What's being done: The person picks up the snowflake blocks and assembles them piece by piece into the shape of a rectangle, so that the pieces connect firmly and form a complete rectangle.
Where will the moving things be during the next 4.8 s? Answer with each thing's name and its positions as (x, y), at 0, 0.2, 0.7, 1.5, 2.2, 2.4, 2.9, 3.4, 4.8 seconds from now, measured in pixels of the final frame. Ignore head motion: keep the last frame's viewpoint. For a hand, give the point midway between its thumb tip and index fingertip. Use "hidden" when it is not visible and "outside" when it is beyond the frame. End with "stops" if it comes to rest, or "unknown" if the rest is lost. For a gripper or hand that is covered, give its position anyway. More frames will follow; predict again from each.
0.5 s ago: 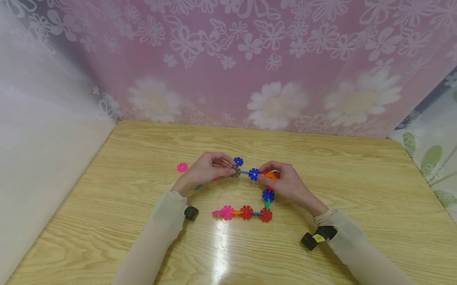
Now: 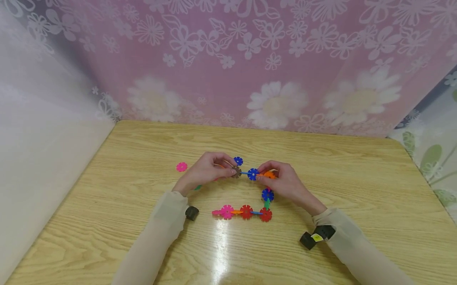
left hand: (240, 169) (240, 170) (241, 169) (241, 170) (241, 169) (241, 169) (243, 169) (243, 172) (219, 176)
right hand: (262, 175) (261, 175) (260, 173) (258, 174) (256, 174) (255, 173) (253, 175) stops

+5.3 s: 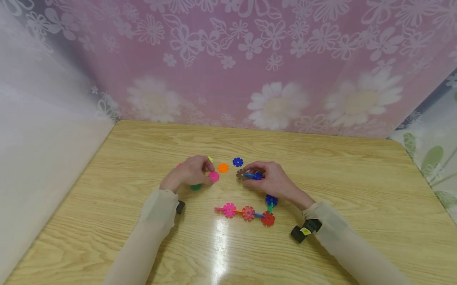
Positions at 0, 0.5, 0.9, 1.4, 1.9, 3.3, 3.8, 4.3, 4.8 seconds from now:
pink snowflake block: (214, 177) (219, 170) (228, 170) (229, 171) stops
left hand: (218, 178) (223, 173) (232, 172) (233, 173) (235, 175) (232, 172) stops

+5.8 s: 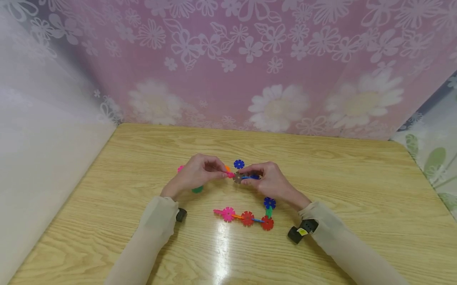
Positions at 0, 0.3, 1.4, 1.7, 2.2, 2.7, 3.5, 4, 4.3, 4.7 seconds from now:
green snowflake block: (197, 189) (197, 189) (197, 189) (197, 189) (197, 187) (198, 189) (207, 179) (222, 168) stops
left hand: (231, 175) (231, 176) (231, 177) (230, 175) (204, 186) (202, 190) (211, 177) (224, 167) stops

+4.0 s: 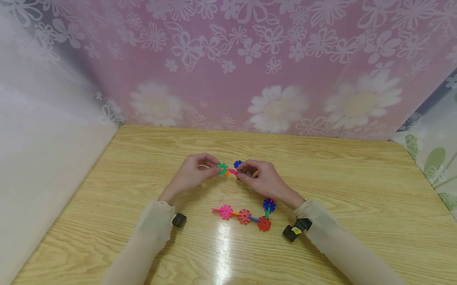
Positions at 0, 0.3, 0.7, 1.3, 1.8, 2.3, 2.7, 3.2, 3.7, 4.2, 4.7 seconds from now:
brown snowflake block: (240, 175) hidden hidden hidden (239, 174) (245, 172) (258, 173) (259, 175) (256, 175) (255, 175) hidden
pink snowflake block: (233, 171) (233, 169) (233, 170) (233, 170) (233, 168) (242, 165) (253, 166) (254, 168) (250, 169) stops
green snowflake block: (222, 169) (223, 166) (224, 166) (223, 169) (225, 172) (223, 171) (226, 168) (236, 164) (242, 163) stops
left hand: (224, 168) (225, 166) (226, 165) (225, 168) (227, 171) (225, 172) (228, 168) (237, 163) (243, 161) stops
right hand: (241, 173) (241, 173) (241, 173) (240, 173) (241, 172) (248, 168) (261, 169) (263, 172) (258, 172) (256, 171) (253, 173)

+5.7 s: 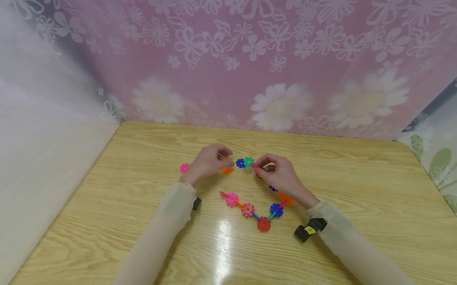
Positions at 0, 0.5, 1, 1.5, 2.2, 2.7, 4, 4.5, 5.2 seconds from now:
multicolored snowflake block chain: (276, 211) (277, 212) (278, 213) (278, 213) (277, 212) (277, 213) (275, 226) stops
green snowflake block: (249, 162) (254, 162) (258, 162) (258, 159) (254, 159) (255, 160) (279, 170) stops
dark blue snowflake block: (241, 163) (242, 163) (244, 160) (249, 162) (247, 163) (248, 165) (270, 171) stops
orange snowflake block: (227, 170) (227, 170) (227, 170) hidden hidden hidden (235, 167) (254, 171) (258, 173)
left hand: (239, 159) (248, 163) (248, 162) (252, 164) (253, 167) (248, 167) (240, 166) (256, 168) (260, 171)
right hand: (259, 169) (263, 163) (266, 163) (265, 161) (261, 161) (261, 161) (274, 173) stops

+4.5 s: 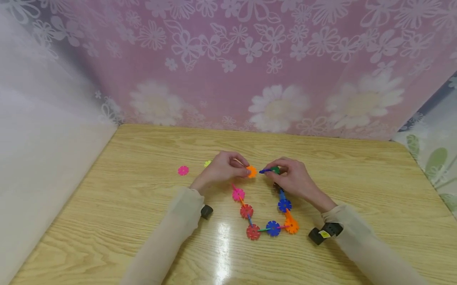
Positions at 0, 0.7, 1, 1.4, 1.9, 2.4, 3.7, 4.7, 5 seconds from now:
dark blue snowflake block: (265, 170) (265, 171) (266, 172) (264, 172) (269, 174) (272, 176) (270, 174) stops
orange snowflake block: (251, 172) (256, 174) (256, 175) (255, 174) (261, 175) (263, 177) (262, 175) stops
yellow snowflake block: (208, 164) (208, 164) (208, 164) (208, 164) (210, 165) (209, 165) (243, 173) (252, 174) (252, 176)
left hand: (254, 170) (258, 172) (260, 173) (255, 172) (214, 167) (215, 167) (246, 175) (256, 177) (256, 178)

